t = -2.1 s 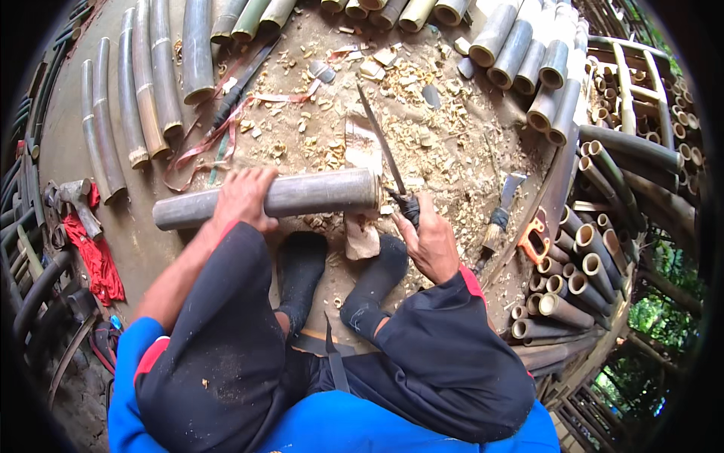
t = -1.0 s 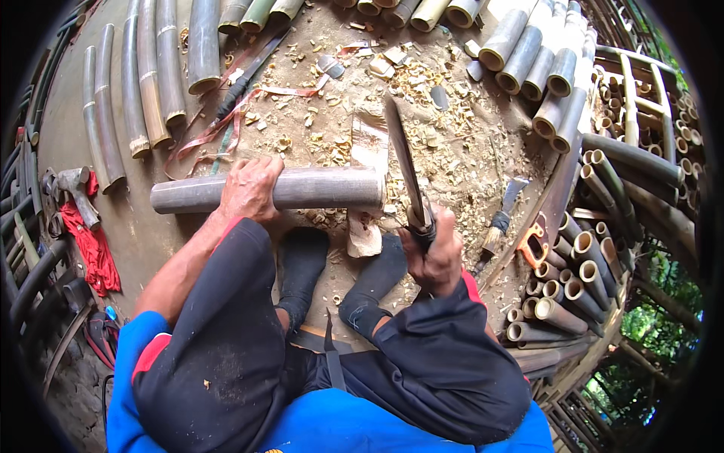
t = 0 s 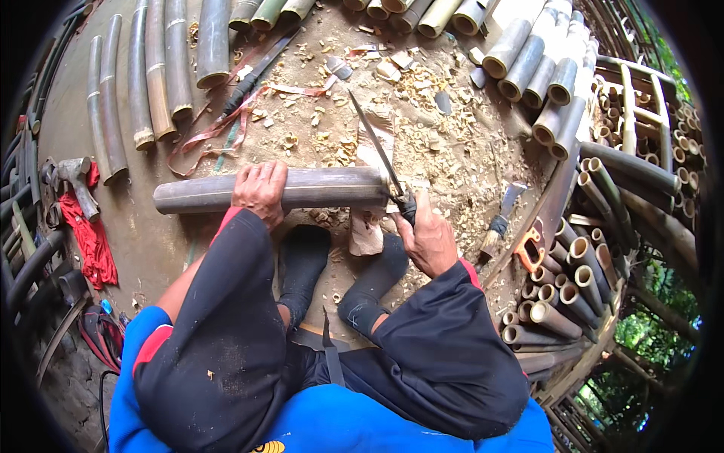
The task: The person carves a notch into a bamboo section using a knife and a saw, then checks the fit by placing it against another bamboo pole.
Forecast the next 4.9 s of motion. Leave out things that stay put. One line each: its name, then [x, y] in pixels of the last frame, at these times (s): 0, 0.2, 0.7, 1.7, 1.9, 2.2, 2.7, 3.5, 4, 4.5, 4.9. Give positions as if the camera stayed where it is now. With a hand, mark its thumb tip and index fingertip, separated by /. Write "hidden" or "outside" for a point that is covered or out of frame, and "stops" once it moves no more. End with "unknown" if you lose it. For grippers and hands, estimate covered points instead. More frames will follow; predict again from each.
curved machete with black wrapped handle: [384, 161] [419, 182] [387, 166] [387, 157] [396, 173] [408, 187] [384, 169] [398, 194] [409, 180] [377, 164] [400, 161]
left hand: [271, 192]/[279, 163] [283, 188]/[289, 164] [278, 197]/[285, 166] [280, 211]/[283, 175] [281, 208]/[285, 173] [278, 210]/[283, 171] [278, 219]/[282, 179] [285, 218]/[287, 179] [284, 220]/[285, 181] [282, 216]/[285, 179] [277, 211]/[279, 177]
right hand: [399, 220]/[414, 194] [404, 224]/[422, 203] [401, 217]/[416, 197] [396, 223]/[416, 200] [408, 222]/[423, 209] [403, 232]/[422, 216] [402, 224]/[417, 199] [408, 222]/[423, 197] [415, 219]/[427, 206] [407, 228]/[421, 199] [414, 219]/[425, 202]

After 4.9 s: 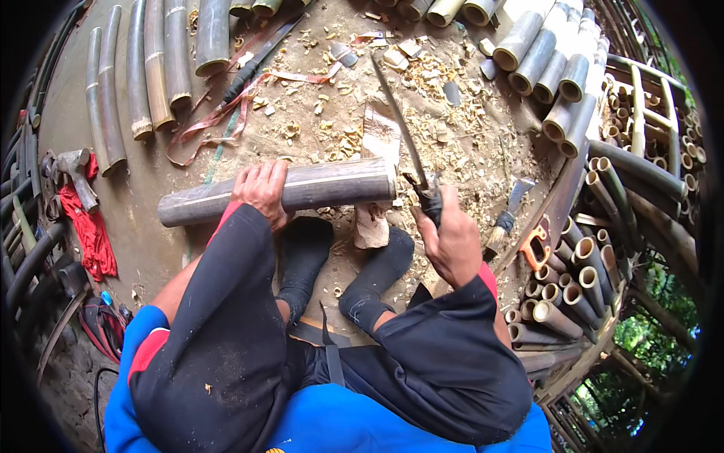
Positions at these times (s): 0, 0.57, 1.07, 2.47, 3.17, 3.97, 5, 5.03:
thick dark bamboo section: [277, 190] [281, 188] [284, 179] [279, 180] [280, 179] [305, 35] [358, 142] [355, 143]
curved machete with black wrapped handle: [413, 153] [420, 165] [416, 184] [394, 153] [406, 164] [488, 196] stops
left hand: [282, 200]/[285, 164] [285, 215]/[292, 163] [285, 203]/[289, 161] [279, 198]/[287, 166] [279, 192]/[286, 157] [304, 111]/[298, 44] [363, 123]/[362, 109] [366, 124]/[365, 110]
right hand: [424, 214]/[437, 197] [417, 218]/[434, 192] [418, 218]/[439, 198] [415, 215]/[430, 193] [423, 214]/[438, 197] [420, 215]/[460, 200] [502, 126]/[497, 119] [518, 125]/[516, 116]

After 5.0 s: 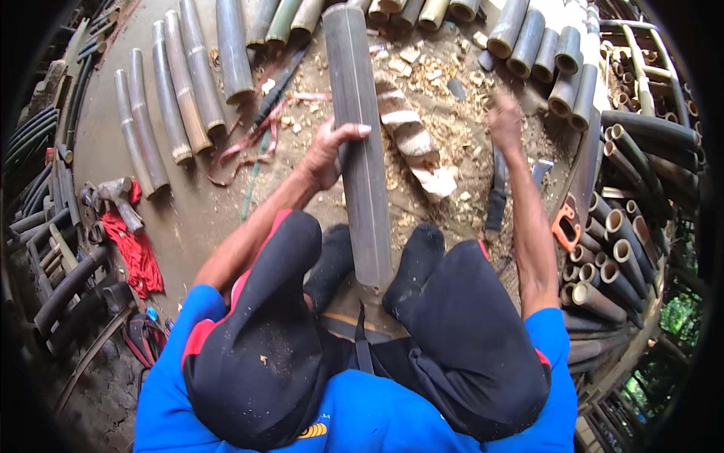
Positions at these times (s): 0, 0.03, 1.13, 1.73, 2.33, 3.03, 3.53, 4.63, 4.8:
thick dark bamboo section: [361, 147] [358, 149] [377, 194] [409, 200] [404, 206] stops
notched wooden block: [409, 136] [409, 136] [404, 117] [405, 119] [409, 123] [409, 123] [403, 117] stops
left hand: [360, 129]/[360, 119] [362, 130]/[362, 120] [378, 209]/[382, 187] [421, 230]/[408, 203] [413, 206]/[413, 188] [393, 197]/[398, 193] [366, 129]/[374, 88] [361, 125]/[343, 96] [334, 130]/[322, 116]
right hand: [492, 108]/[487, 103] [508, 103]/[503, 95] [441, 143]/[433, 107] [444, 148]/[446, 105] [418, 184]/[414, 177] [416, 182]/[411, 173] [384, 232]/[415, 203] [474, 216]/[479, 202] [458, 220]/[466, 207]

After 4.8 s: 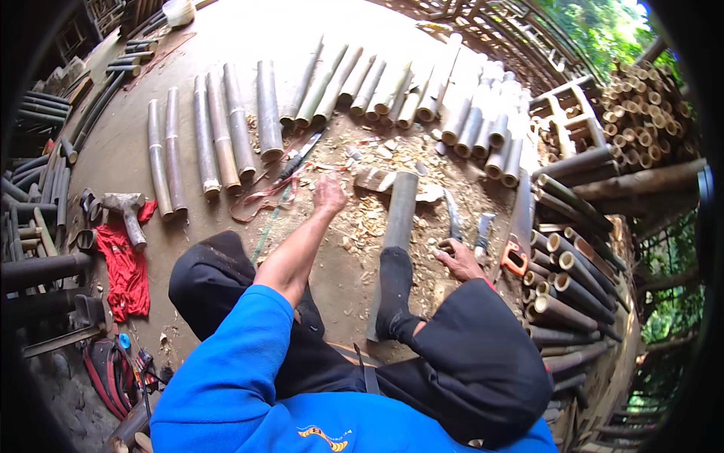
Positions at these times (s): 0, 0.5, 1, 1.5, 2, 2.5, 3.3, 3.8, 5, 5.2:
thick dark bamboo section: [393, 251] [393, 251] [393, 251] [397, 232] [399, 228] stops
curved machete with black wrapped handle: [455, 221] [455, 221] [463, 195] [460, 201] [457, 210] stops
long dark straight knife: [299, 157] [294, 155] [323, 137] [471, 203] [434, 207] [433, 202] [428, 204] stops
purplish-brown bamboo pole: [173, 149] [173, 149] [173, 149] [173, 149] [173, 149] [173, 149] [163, 147] [170, 146] [175, 170] [175, 170]
left hand: [339, 190]/[329, 180] [295, 172]/[275, 159] [316, 165]/[305, 157] [409, 227]/[397, 223] [402, 227]/[386, 222] [172, 139]/[168, 141] [182, 186]/[166, 184] [184, 195]/[174, 199] [219, 185]/[205, 182] [215, 167]/[220, 173]
right hand: [434, 252]/[438, 246] [446, 251]/[462, 247] [433, 207]/[448, 203] [450, 225]/[460, 224] [420, 231]/[436, 228] [427, 230]/[439, 222] [381, 263]/[374, 268] [373, 262]/[368, 269] [381, 259]/[376, 264] [385, 258]/[379, 263]

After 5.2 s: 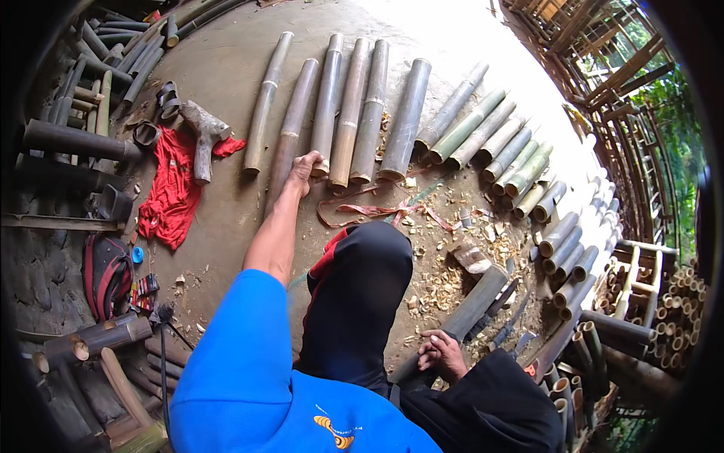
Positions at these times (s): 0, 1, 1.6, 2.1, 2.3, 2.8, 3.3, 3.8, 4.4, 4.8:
tan-brown bamboo pole: [350, 113] [348, 101] [371, 146] [541, 152] [468, 191] [471, 259] [473, 251] [466, 246] [467, 249] [458, 244]
purplish-brown bamboo pole: [290, 136] [290, 136] [290, 136] [290, 136] [290, 136] [276, 134] [448, 183] [464, 240] [458, 236] [455, 233]
left hand: [321, 151]/[323, 159] [340, 181]/[325, 155] [358, 226]/[350, 211] [458, 177]/[465, 138] [489, 207]/[479, 183] [272, 206]/[241, 186] [415, 255]/[397, 232] [417, 289]/[407, 273] [425, 289]/[413, 282] [419, 286]/[411, 285]
right hand: [433, 336]/[423, 335] [346, 172]/[347, 172] [366, 187]/[376, 177] [583, 216]/[545, 224] [501, 290]/[493, 268] [430, 325]/[439, 303] [439, 292]/[446, 274] [429, 299]/[439, 279] [430, 302]/[427, 288] [414, 296]/[424, 288]

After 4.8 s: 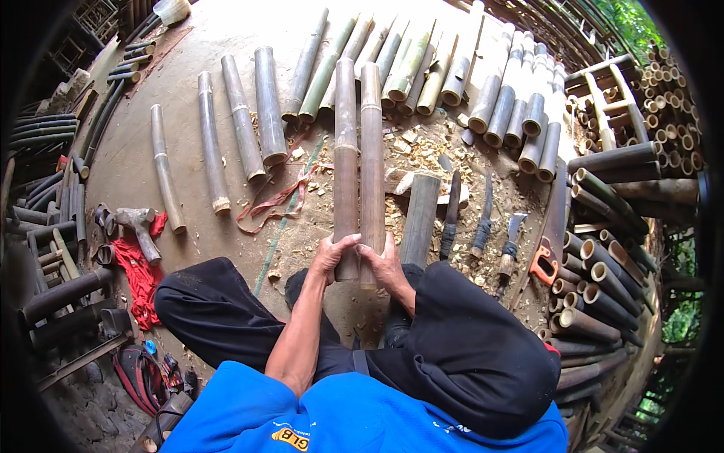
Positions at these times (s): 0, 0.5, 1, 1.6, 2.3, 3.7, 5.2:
long dark straight knife: [451, 213] [451, 213] [451, 213] [451, 213] [453, 214] [465, 197] [457, 211]
tan-brown bamboo pole: [372, 176] [373, 169] [375, 173] [374, 164] [345, 178] [526, 190] [320, 127]
purplish-brown bamboo pole: [346, 170] [340, 161] [284, 117] stops
left hand: [357, 236]/[357, 238] [355, 225]/[349, 227] [298, 145]/[283, 158] [363, 170]/[351, 168] [367, 181]/[359, 172] [549, 185]/[546, 165] [337, 183]/[314, 154]
right hand: [360, 247]/[373, 234] [362, 246]/[370, 233] [365, 248]/[372, 236] [363, 259]/[381, 233] [448, 225]/[458, 224] [468, 223]/[469, 222] [450, 214]/[449, 215]

